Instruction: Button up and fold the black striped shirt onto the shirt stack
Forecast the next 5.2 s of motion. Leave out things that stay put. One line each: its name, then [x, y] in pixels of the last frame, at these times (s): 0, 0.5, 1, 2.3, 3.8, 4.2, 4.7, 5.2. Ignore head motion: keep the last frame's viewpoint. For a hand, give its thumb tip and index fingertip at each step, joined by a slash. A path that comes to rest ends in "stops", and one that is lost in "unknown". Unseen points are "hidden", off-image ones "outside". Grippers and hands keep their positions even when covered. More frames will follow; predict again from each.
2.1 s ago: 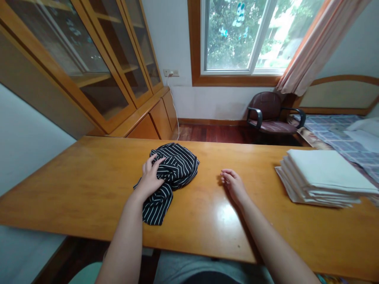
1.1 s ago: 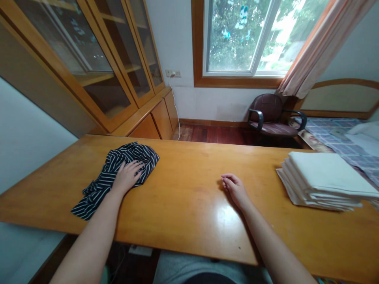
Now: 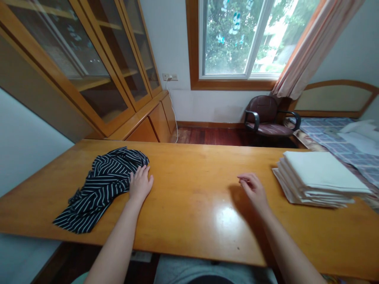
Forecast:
white button-up shirt: [323, 170] [323, 170] [323, 171] [216, 184] [204, 178] [217, 180] [217, 180] [210, 180]
left hand: [151, 175]/[151, 167] [173, 179]/[174, 172] [172, 180]/[175, 174] [171, 180]/[175, 175] [182, 189]/[188, 183] [187, 193]/[190, 184] [188, 191]/[192, 186] [157, 181]/[152, 172]
right hand: [242, 180]/[239, 179] [296, 177]/[308, 167] [305, 182]/[310, 171] [236, 178]/[236, 174] [218, 184]/[213, 176] [259, 193]/[270, 187] [219, 184]/[213, 176] [219, 191]/[216, 181]

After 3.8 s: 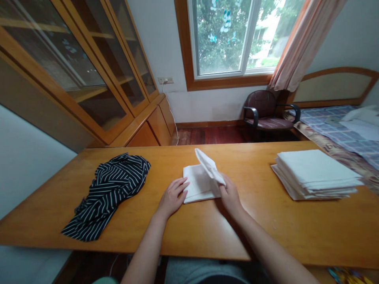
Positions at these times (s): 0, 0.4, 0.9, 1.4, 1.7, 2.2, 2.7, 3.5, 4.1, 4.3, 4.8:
white button-up shirt: [205, 178] [218, 179] [218, 179] [211, 179] [210, 179] [210, 179] [213, 194] [210, 202] [209, 204] [209, 212] [210, 213]
left hand: [185, 191]/[190, 184] [190, 195]/[192, 185] [191, 193]/[194, 187] [159, 184]/[153, 176] [185, 190]/[187, 185] [171, 194]/[178, 188] [150, 186]/[153, 184] [183, 198]/[184, 187] [167, 198]/[177, 191] [165, 202]/[173, 196] [157, 169]/[158, 161]
right hand: [220, 183]/[214, 175] [262, 189]/[272, 182] [221, 183]/[215, 176] [221, 190]/[218, 180] [224, 196]/[220, 185] [254, 190]/[247, 186] [275, 174]/[273, 171] [237, 194]/[233, 185] [252, 188]/[245, 185] [257, 192]/[249, 189] [250, 161]/[251, 151]

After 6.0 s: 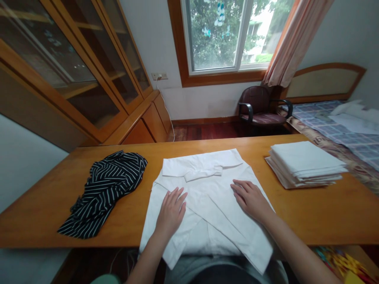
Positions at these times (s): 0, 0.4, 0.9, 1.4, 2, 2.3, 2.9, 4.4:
white button-up shirt: [205, 206] [205, 207] [205, 199] [205, 197] stops
left hand: [184, 203]/[188, 195] [183, 188]/[184, 181] [179, 157]/[173, 146] [198, 185]/[202, 182] [226, 204]/[229, 193] [213, 194]/[212, 195] [122, 181]/[123, 176] [186, 181]/[189, 174]
right hand: [236, 194]/[231, 186] [227, 181]/[222, 177] [221, 161]/[215, 150] [222, 175]/[216, 172] [229, 186]/[225, 181] [230, 187]/[226, 181] [225, 197]/[222, 186] [270, 169]/[272, 164]

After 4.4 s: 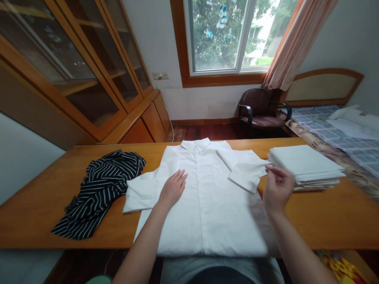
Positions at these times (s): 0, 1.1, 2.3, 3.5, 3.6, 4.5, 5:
white button-up shirt: [200, 200] [199, 209] [198, 197] [198, 200] stops
left hand: [184, 182]/[188, 175] [185, 200]/[191, 196] [194, 161]/[196, 161] stops
right hand: [269, 172]/[271, 167] [201, 164]/[198, 161] [206, 156]/[202, 158] [198, 166]/[197, 165] stops

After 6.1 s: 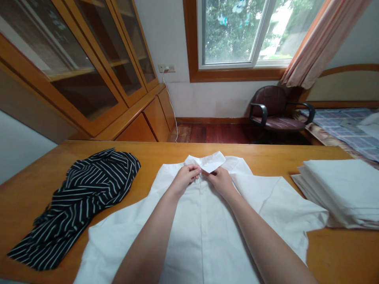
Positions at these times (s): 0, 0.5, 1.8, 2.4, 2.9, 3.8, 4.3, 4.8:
left hand: [203, 170]/[201, 172] [203, 170]/[202, 171] [200, 168]/[199, 167] [200, 170]/[199, 167] [200, 170]/[198, 169] [198, 169]/[199, 167] [197, 169]/[198, 167] [197, 168]/[199, 161]
right hand: [204, 173]/[205, 176] [205, 172]/[204, 174] [206, 173]/[203, 172] [205, 172]/[202, 170] [206, 171]/[204, 171] [210, 167]/[209, 168] [212, 167]/[211, 168] [212, 170]/[210, 170]

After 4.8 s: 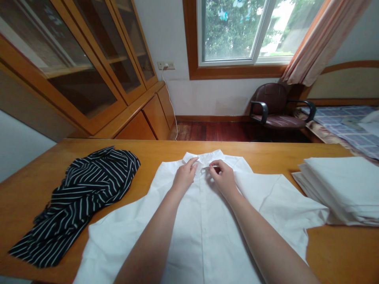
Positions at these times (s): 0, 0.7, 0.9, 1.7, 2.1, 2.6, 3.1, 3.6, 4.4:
white button-up shirt: [203, 223] [203, 223] [203, 223] [203, 223] [203, 224] [205, 226] [208, 233] [207, 229] [204, 223]
left hand: [197, 166]/[199, 159] [193, 163]/[194, 163] [193, 164]/[195, 161] [202, 170]/[204, 172] [204, 171]/[206, 169] [205, 170]/[207, 171] [205, 174]/[210, 173] [205, 170]/[206, 172] [196, 160]/[198, 163]
right hand: [212, 168]/[210, 168] [219, 162]/[218, 163] [226, 160]/[225, 160] [222, 165]/[216, 166] [222, 166]/[220, 161] [217, 174]/[214, 174] [216, 186]/[210, 186] [215, 183]/[209, 183] [209, 179]/[205, 180]

